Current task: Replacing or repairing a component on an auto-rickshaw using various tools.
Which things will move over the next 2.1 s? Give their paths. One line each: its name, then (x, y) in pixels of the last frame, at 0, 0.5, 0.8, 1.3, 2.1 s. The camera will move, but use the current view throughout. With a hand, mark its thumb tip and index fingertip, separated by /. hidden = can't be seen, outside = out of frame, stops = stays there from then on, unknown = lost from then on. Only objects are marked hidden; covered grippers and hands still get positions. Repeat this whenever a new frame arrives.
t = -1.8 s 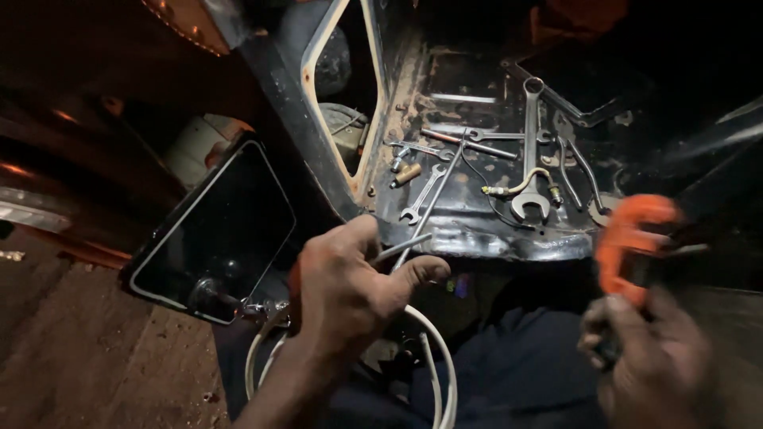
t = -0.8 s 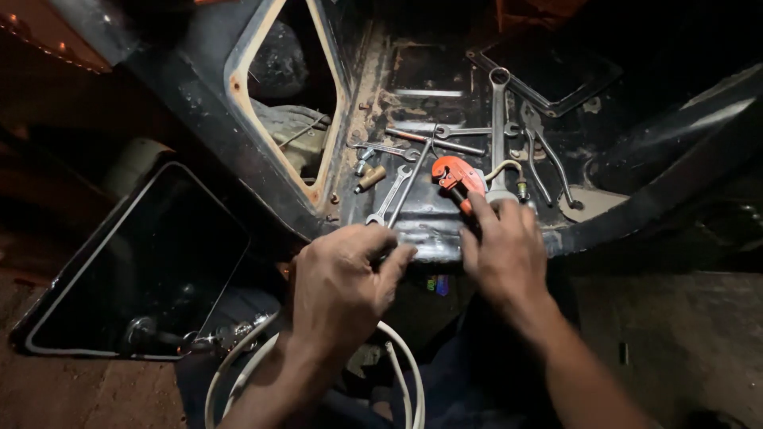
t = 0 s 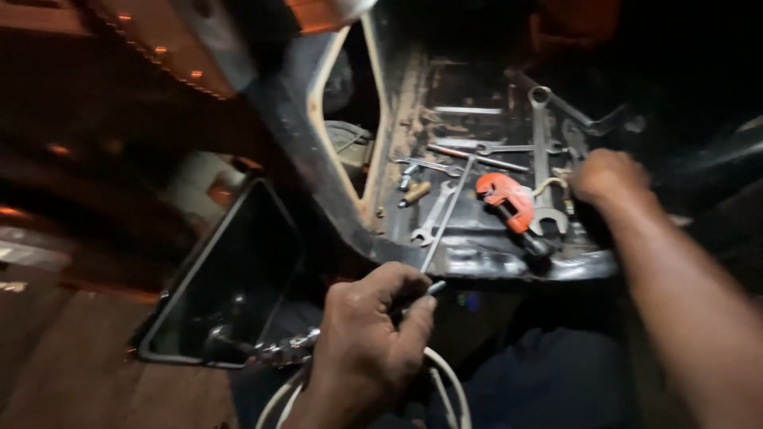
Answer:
steel pliers: (579, 153) (585, 138) (503, 329) (507, 343) (518, 356)
coiled white-sheathed metal pipe: (364, 399) (356, 410) (415, 392) (410, 394) outside
left hand: (424, 296)/(424, 284) (406, 306)/(408, 305) (437, 319)/(435, 315) (463, 300)/(459, 298) (509, 360)/(513, 337)
right hand: (566, 175)/(591, 171) (599, 150)/(586, 155) (513, 402)/(509, 354) (478, 418)/(481, 386) (498, 390)/(518, 354)

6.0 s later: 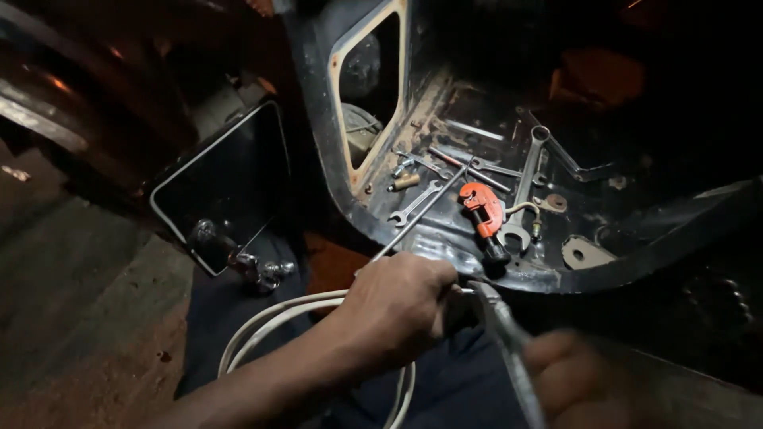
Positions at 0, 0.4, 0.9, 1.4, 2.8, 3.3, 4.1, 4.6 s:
steel pliers: (508, 340) (526, 246) hidden hidden (548, 207) stops
coiled white-sheathed metal pipe: (322, 352) (325, 356) (324, 355) (325, 345) (313, 256) (307, 286) (294, 302) (302, 293)
silver threaded flare nut: (408, 162) (408, 162) (408, 162) (408, 162) hidden (426, 234) hidden hidden
left hand: (455, 298)/(442, 303) (467, 322)/(461, 322) (467, 304)/(450, 311) (480, 291)/(476, 281) (360, 219)/(356, 200) (371, 243)/(375, 231) (387, 256)/(380, 233) (373, 239)/(373, 224)
right hand: outside (521, 109)/(510, 110) (528, 197)/(518, 185) (510, 423)/(517, 403) (417, 168)/(412, 149) (435, 249)/(435, 232) (432, 238)/(426, 219) (398, 192)/(400, 191)

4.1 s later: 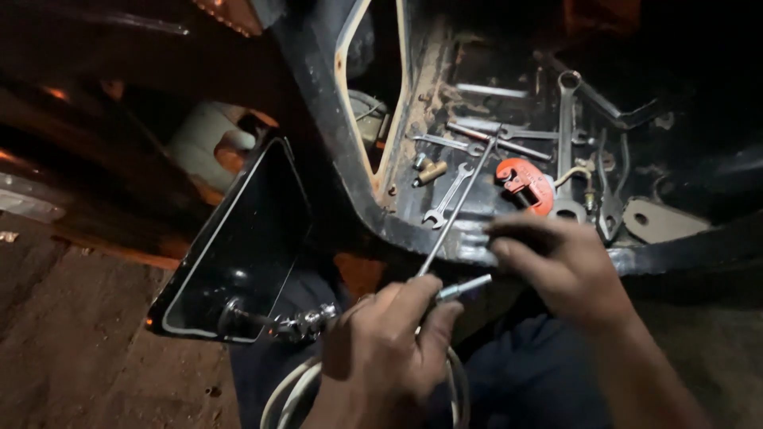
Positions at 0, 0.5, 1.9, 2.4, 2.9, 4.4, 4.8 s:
coiled white-sheathed metal pipe: (364, 393) (370, 377) (384, 377) (380, 375) (370, 377) (411, 380) (402, 385)
brass T fitting: (432, 173) (432, 173) (432, 173) (432, 173) (432, 165) (604, 323) (604, 327)
silver threaded flare nut: hidden hidden hidden (458, 312) (431, 315) (634, 341) (609, 347)
left hand: (459, 308)/(440, 277) (436, 289)/(426, 263) (471, 316)/(461, 280) (467, 329)/(449, 295) (448, 329)/(426, 290) (562, 352)/(557, 334) (552, 355)/(551, 332)
right hand: (495, 259)/(481, 236) (425, 192)/(425, 189) (506, 302)/(501, 283) (481, 320)/(476, 292) (434, 173)/(428, 157) (637, 346)/(624, 298) (637, 352)/(613, 304)

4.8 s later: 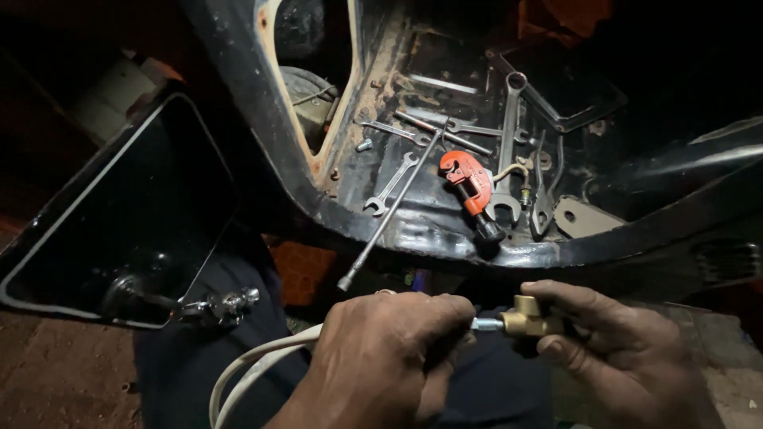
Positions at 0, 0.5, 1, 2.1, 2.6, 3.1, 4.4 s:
coiled white-sheathed metal pipe: (310, 375) (303, 381) (292, 391) (320, 382) (314, 380) (303, 371) (418, 328)
brass T fitting: (528, 319) (525, 320) (510, 324) (517, 311) (517, 307) hidden (425, 205)
silver threaded flare nut: (484, 324) (485, 324) (476, 329) (485, 313) (479, 310) (441, 302) hidden
left hand: (465, 343)/(466, 321) (464, 343)/(472, 318) (448, 350)/(447, 349) (479, 334)/(488, 313) (469, 330)/(478, 301) (425, 333)/(433, 293) (418, 345)/(418, 320)
right hand: (550, 342)/(533, 296) (543, 347)/(523, 293) (524, 318)/(497, 307) (515, 322)/(494, 302) (536, 309)/(493, 302) (447, 238)/(446, 232) (413, 309)/(415, 286)

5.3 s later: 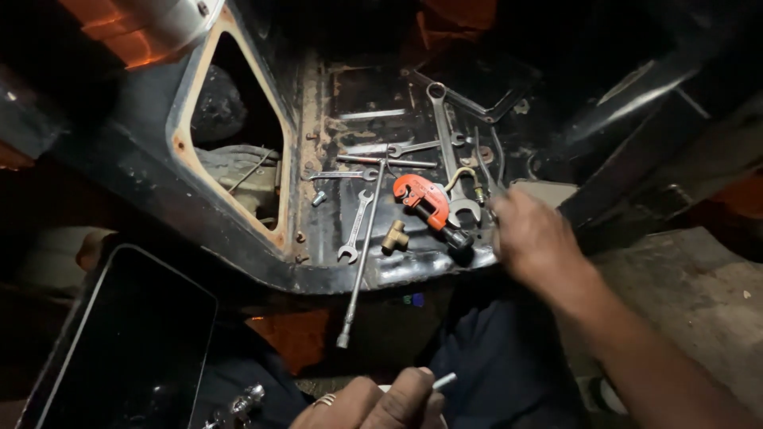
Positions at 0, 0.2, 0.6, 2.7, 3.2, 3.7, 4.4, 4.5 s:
steel pliers: (494, 176) (494, 166) (512, 150) hidden hidden (474, 115) (485, 179) (485, 179)
coiled white-sheathed metal pipe: (423, 391) (421, 390) (424, 397) hidden hidden hidden outside outside
left hand: (435, 401)/(420, 373) (426, 398)/(416, 375) (418, 392)/(406, 382) unknown
right hand: (494, 231)/(488, 209) (485, 224)/(489, 191) (513, 180)/(517, 163) unknown

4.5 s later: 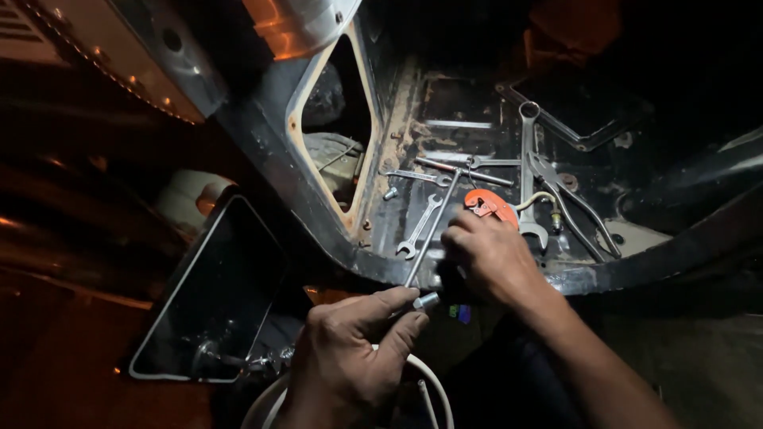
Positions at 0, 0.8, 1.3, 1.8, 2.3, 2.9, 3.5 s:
coiled white-sheathed metal pipe: (352, 399) (410, 383) (393, 372) (386, 368) (360, 428) stops
silver threaded flare nut: (426, 302) (395, 353) (394, 372) (392, 309) (464, 334) stops
left hand: (416, 316)/(415, 289) (369, 361)/(373, 325) (368, 374)/(385, 375) (388, 325)/(390, 310) (449, 348)/(444, 317) (462, 357)/(457, 326) (460, 357)/(458, 325)
right hand: (473, 258)/(452, 237) (467, 337)/(471, 330) (401, 353)/(404, 347) (416, 361)/(413, 355) (532, 341)/(522, 318) (536, 320)/(505, 306) (535, 324)/(518, 304)

